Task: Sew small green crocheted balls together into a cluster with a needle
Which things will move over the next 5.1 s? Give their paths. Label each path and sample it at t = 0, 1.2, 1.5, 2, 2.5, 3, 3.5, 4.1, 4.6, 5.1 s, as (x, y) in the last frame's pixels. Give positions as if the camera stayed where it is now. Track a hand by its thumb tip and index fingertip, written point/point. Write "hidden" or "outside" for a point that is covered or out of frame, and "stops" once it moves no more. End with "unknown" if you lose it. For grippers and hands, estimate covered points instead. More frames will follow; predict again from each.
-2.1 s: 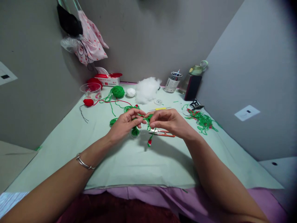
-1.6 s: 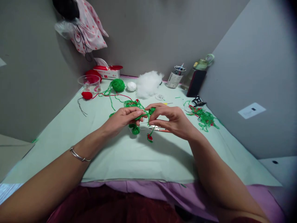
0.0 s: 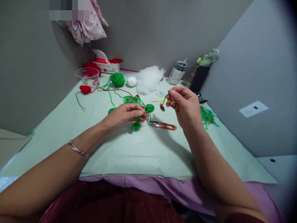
green crocheted ball cluster: (141, 118) (139, 119) (139, 119) (138, 119) (137, 119) (137, 118) (136, 119) (136, 120) stops
right hand: (168, 89)/(170, 93) (148, 109)/(149, 111) (148, 110)/(149, 112) (148, 112)/(148, 113) (147, 112)/(146, 114) (149, 110)/(146, 111) (149, 110)/(147, 111) (149, 110)/(147, 111) (149, 109)/(147, 111) (149, 110)/(145, 112)

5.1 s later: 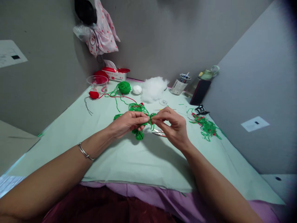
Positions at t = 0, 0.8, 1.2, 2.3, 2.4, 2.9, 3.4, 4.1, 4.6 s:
green crocheted ball cluster: (142, 129) (144, 131) (141, 127) (142, 135) (142, 136) (143, 136) (145, 128) (143, 122) (140, 122)
sewing needle: hidden hidden hidden (160, 112) (160, 112) (159, 111) (164, 105) (159, 106) (150, 115)
small red, white and green crocheted piece: hidden hidden hidden (150, 136) (150, 136) (147, 136) (151, 120) hidden hidden
left hand: (152, 120)/(149, 122) (153, 127)/(149, 128) (149, 121)/(146, 122) (153, 130)/(148, 131) (154, 130)/(149, 130) (152, 130)/(149, 135) (154, 127)/(152, 120) (148, 112)/(147, 113) (148, 110)/(146, 113)
right hand: (154, 120)/(151, 120) (154, 115)/(150, 115) (151, 119)/(146, 118) (160, 111)/(162, 113) (162, 110)/(163, 112) (159, 112)/(160, 113) (167, 107)/(167, 107) (160, 110)/(160, 113) (152, 118)/(151, 118)

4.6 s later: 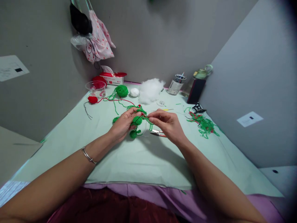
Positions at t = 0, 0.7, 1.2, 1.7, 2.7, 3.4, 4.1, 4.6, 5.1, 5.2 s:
green crocheted ball cluster: (137, 123) (140, 122) (140, 123) (141, 124) (145, 131) (144, 133) (145, 133) (143, 132) (142, 134) (145, 132)
sewing needle: (146, 116) (146, 118) (146, 118) (145, 119) hidden hidden (154, 111) (151, 114) (158, 106) (158, 106)
small red, white and green crocheted piece: hidden (142, 112) (144, 114) (144, 115) (150, 127) (150, 129) (149, 129) (148, 128) (149, 131) (150, 128)
left hand: (144, 112)/(143, 114) (142, 111)/(142, 111) (144, 114)/(141, 115) (145, 115)/(140, 116) (151, 124)/(150, 126) (151, 125)/(148, 129) stops
right hand: (148, 119)/(147, 119) (149, 120)/(148, 122) (149, 120)/(147, 121) (146, 120)/(147, 122) (150, 119)/(150, 122) (149, 122)/(151, 125) (158, 109)/(160, 112) (151, 117)/(154, 121) (161, 108)/(163, 111) (160, 109)/(161, 111)

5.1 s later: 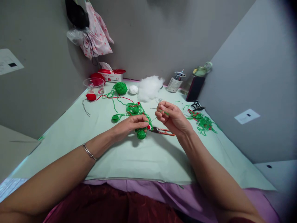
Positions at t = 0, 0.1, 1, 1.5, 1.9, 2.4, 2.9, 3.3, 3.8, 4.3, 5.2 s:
sewing needle: (157, 103) (158, 103) (153, 109) (151, 112) (150, 110) (147, 115) hidden hidden hidden hidden hidden
left hand: (150, 123)/(148, 126) (150, 122)/(147, 126) (146, 116)/(150, 118) (146, 113)/(149, 117) (144, 110)/(134, 123) (148, 115)/(140, 130) (147, 114)/(148, 119) (146, 118)/(149, 125) (143, 116)/(149, 111) stops
right hand: (161, 105)/(163, 108) (159, 106)/(161, 108) (146, 117)/(144, 120) (154, 108)/(155, 110) (152, 111)/(152, 111) (147, 116)/(149, 119) (148, 117)/(144, 118) (153, 110)/(155, 111) (146, 116)/(143, 118) stops

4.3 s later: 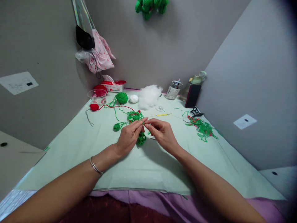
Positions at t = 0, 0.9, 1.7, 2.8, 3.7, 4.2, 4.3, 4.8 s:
green crocheted ball cluster: (141, 138) (144, 137) (147, 136) (146, 136) (144, 135) (143, 137) (143, 136) (141, 134)
left hand: (143, 125)/(148, 119) (142, 126)/(148, 121) (142, 128)/(148, 123) (143, 123)/(141, 123) (144, 124)/(140, 126) (147, 129)/(146, 127) (147, 128)/(145, 125) (144, 125)/(144, 123)
right hand: (145, 126)/(143, 128) (145, 125)/(143, 128) (144, 126)/(146, 128) (145, 126)/(145, 129) (148, 120)/(150, 122) (152, 117)/(154, 119) (153, 116)/(155, 118) (156, 114)/(158, 117)

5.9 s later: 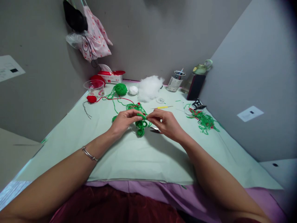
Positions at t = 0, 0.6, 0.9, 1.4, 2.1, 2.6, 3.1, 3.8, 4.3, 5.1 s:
green crocheted ball cluster: (141, 126) (142, 127) (139, 130) (140, 130) (141, 130) (140, 132) (139, 129) (139, 132) stops
sewing needle: (145, 118) hidden hidden hidden hidden (158, 108) (159, 117) hidden hidden hidden
red-handled thread snips: (156, 131) (156, 131) (156, 131) (156, 131) (156, 131) (156, 131) (164, 132) (157, 122) (154, 123) (154, 121)
left hand: (144, 118)/(144, 116) (146, 117)/(144, 117) (148, 120)/(146, 123) (149, 121)/(146, 125) (150, 121)/(147, 126) (150, 123)/(148, 123) (146, 118)/(145, 119) (146, 116)/(147, 118) stops
right hand: (148, 119)/(146, 122) (147, 120)/(142, 115) (147, 117)/(146, 119) (148, 118)/(150, 121) (147, 117)/(148, 119) (161, 110)/(162, 113) (163, 135)/(161, 132) (155, 121)/(150, 123) (152, 124)/(149, 126) (151, 122)/(147, 125)

